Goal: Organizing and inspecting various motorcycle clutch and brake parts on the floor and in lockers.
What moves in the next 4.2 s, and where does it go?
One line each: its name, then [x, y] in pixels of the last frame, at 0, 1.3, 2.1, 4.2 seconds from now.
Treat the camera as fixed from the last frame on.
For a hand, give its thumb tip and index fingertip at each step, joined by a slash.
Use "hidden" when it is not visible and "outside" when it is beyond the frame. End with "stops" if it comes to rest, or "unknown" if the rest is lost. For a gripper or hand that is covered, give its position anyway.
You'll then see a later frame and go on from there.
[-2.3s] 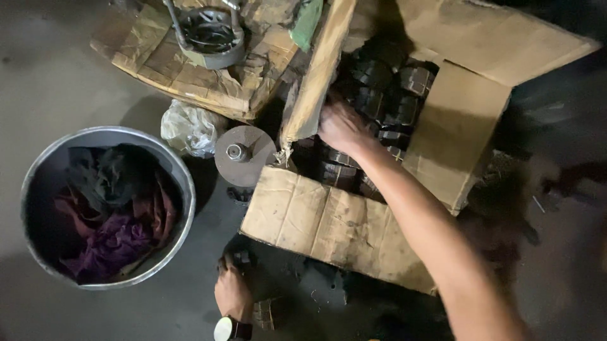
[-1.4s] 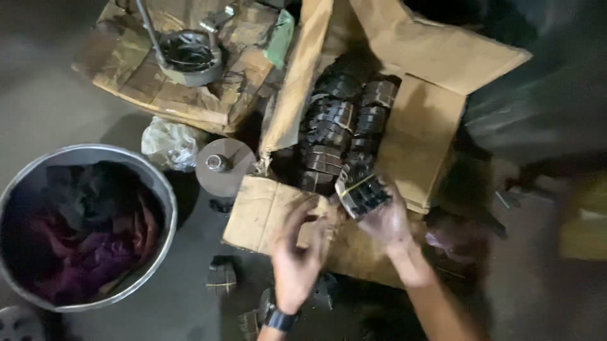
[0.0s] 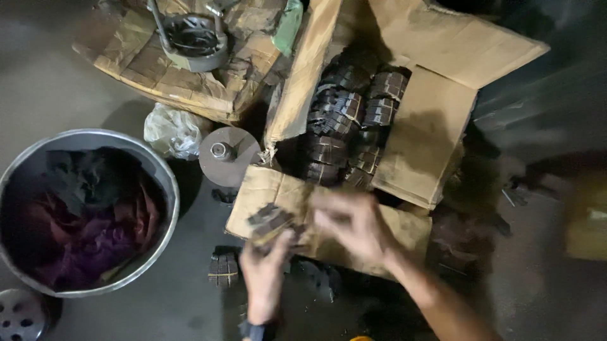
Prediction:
banded clutch shoe bundle: [272, 227] [262, 240] [258, 240] [246, 295]
banded clutch shoe bundle: hidden [365, 187] [359, 187] [364, 267]
left hand: [287, 236]/[272, 220] [269, 250]/[268, 238] [265, 249]/[266, 240] unknown
right hand: [310, 225]/[305, 195] [390, 170]/[347, 166] [387, 175]/[343, 173] [384, 285]/[366, 254]

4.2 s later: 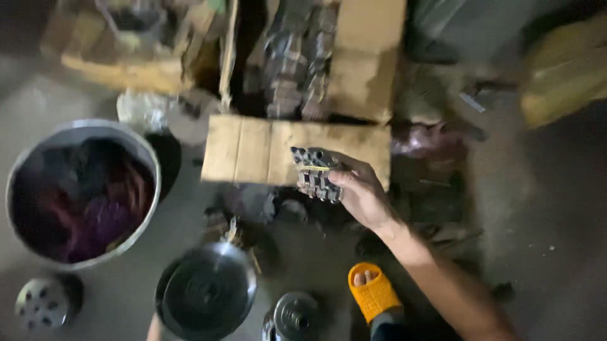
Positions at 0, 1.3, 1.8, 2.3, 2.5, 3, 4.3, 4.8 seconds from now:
banded clutch shoe bundle: [318, 175] [365, 162] [322, 160] [317, 157] [249, 185] [207, 222] [210, 229] [242, 222]
right hand: [337, 184]/[320, 165] [383, 168]/[373, 161] [337, 163]/[328, 153] [321, 165]/[315, 148] [276, 196]/[274, 155] [313, 266]/[314, 244] [415, 301]/[405, 298] [459, 257]/[451, 240]

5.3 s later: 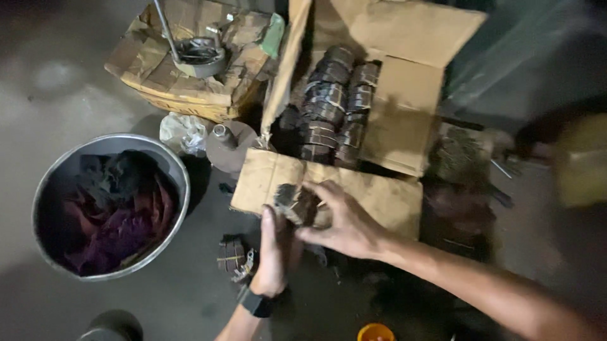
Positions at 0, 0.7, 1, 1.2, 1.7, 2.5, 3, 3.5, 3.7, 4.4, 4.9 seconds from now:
banded clutch shoe bundle: [245, 268] [245, 268] [245, 268] [253, 273] [231, 240] [264, 191] [274, 203] [275, 205] [279, 194] [289, 177] [261, 177]
left hand: [262, 207]/[297, 190] [228, 264]/[228, 256] [259, 290]/[244, 261] [258, 297]/[247, 272] [237, 259]/[243, 243] [257, 196]/[282, 193] [269, 204]/[296, 193] [273, 207]/[299, 202] [267, 201]/[290, 190] [304, 203]/[286, 180] [275, 200]/[255, 183]
right hand: [301, 238]/[307, 182] [294, 143]/[288, 137] [294, 143]/[290, 141] [295, 139]/[287, 137] [299, 143]/[297, 142] [310, 177]/[303, 174] [303, 199]/[296, 190] [307, 201]/[298, 190] [307, 205]/[300, 189] [312, 197]/[299, 171] [296, 207]/[284, 190]

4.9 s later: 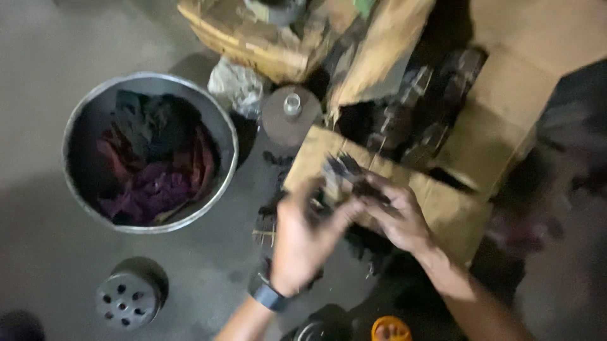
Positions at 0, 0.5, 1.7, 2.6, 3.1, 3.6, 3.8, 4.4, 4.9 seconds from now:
banded clutch shoe bundle: [265, 232] [263, 220] [374, 238] hidden hidden hidden hidden hidden hidden
banded clutch shoe bundle: [294, 279] [294, 279] [294, 279] [294, 279] [294, 279] [294, 279] [294, 279] [335, 254] [398, 279]
banded clutch shoe bundle: [342, 180] [224, 256] [215, 264] stops
left hand: [352, 208]/[331, 184] [225, 274]/[213, 240] [362, 302]/[357, 277] [310, 217]/[311, 192] [305, 212]/[305, 193] [298, 217]/[300, 201] [291, 221]/[293, 205] [287, 260]/[288, 240] [375, 326]/[371, 293]
right hand: [359, 209]/[347, 186] [251, 242]/[272, 205] [390, 221]/[353, 217] [356, 96]/[359, 76] [347, 127]/[346, 124] [345, 128]/[340, 117] [348, 162]/[350, 156] [327, 281]/[329, 229] [426, 255]/[381, 242]

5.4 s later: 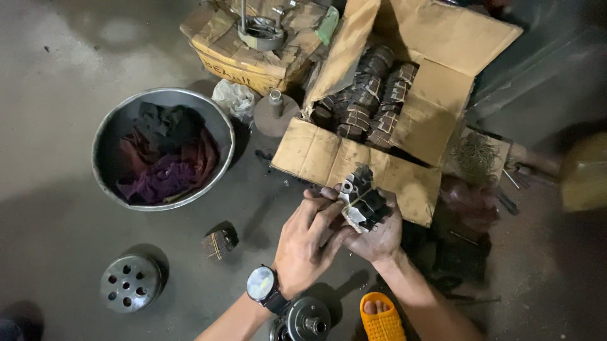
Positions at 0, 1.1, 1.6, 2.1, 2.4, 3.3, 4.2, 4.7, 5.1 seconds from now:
metal basin of rags: [163, 149] [163, 149] [163, 149] [163, 149] [163, 149] [163, 149] [163, 149] [147, 146] [261, 114]
large cardboard box of clutch shoes: [375, 112] [375, 112] [375, 112] [375, 112] [375, 112] [377, 124] [388, 109] stops
banded clutch shoe bundle: [362, 201] [343, 189] [354, 173] [323, 115] [317, 122] hidden hidden hidden hidden
left hand: [350, 235]/[341, 203] [321, 215]/[320, 190] [323, 216]/[328, 199] [306, 187]/[308, 172] [306, 184]/[306, 172] [290, 194]/[288, 183] [143, 187]/[105, 192] [125, 214]/[124, 216] [171, 183]/[176, 188]
right hand: [386, 188]/[340, 188] [374, 198]/[344, 182] [373, 166]/[346, 164] [327, 128]/[327, 107] [315, 130]/[317, 117] [327, 128]/[337, 116] [342, 186]/[341, 169] [295, 197]/[290, 187] [364, 168]/[340, 172]

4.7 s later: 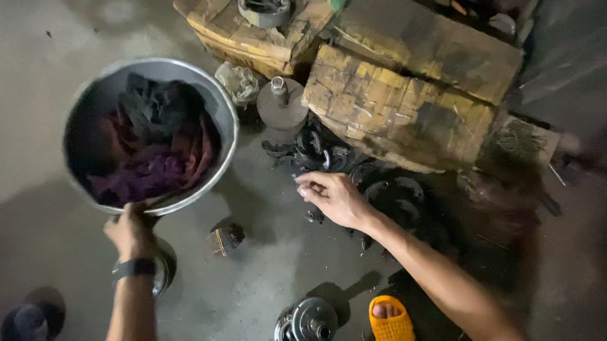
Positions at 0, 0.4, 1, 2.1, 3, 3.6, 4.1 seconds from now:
metal basin of rags: [151, 135] [255, 110] [388, 39] [395, 39] stops
banded clutch shoe bundle: [225, 240] [225, 240] [225, 240] [323, 201] [300, 195] [295, 221] [292, 210]
yellow rubber band: hidden hidden hidden [321, 208] [298, 209] [317, 204] [311, 204]
left hand: [134, 204]/[134, 206] [165, 185]/[173, 187] [240, 221]/[235, 226] [299, 229]/[278, 174] [297, 219]/[300, 199] [296, 262]/[304, 236] [305, 230]/[299, 213]
right hand: [303, 194]/[298, 182] [377, 172]/[350, 174] [414, 98]/[408, 102] [338, 205]/[335, 182] [305, 224]/[314, 179] [336, 234]/[318, 218] [320, 216]/[319, 201]

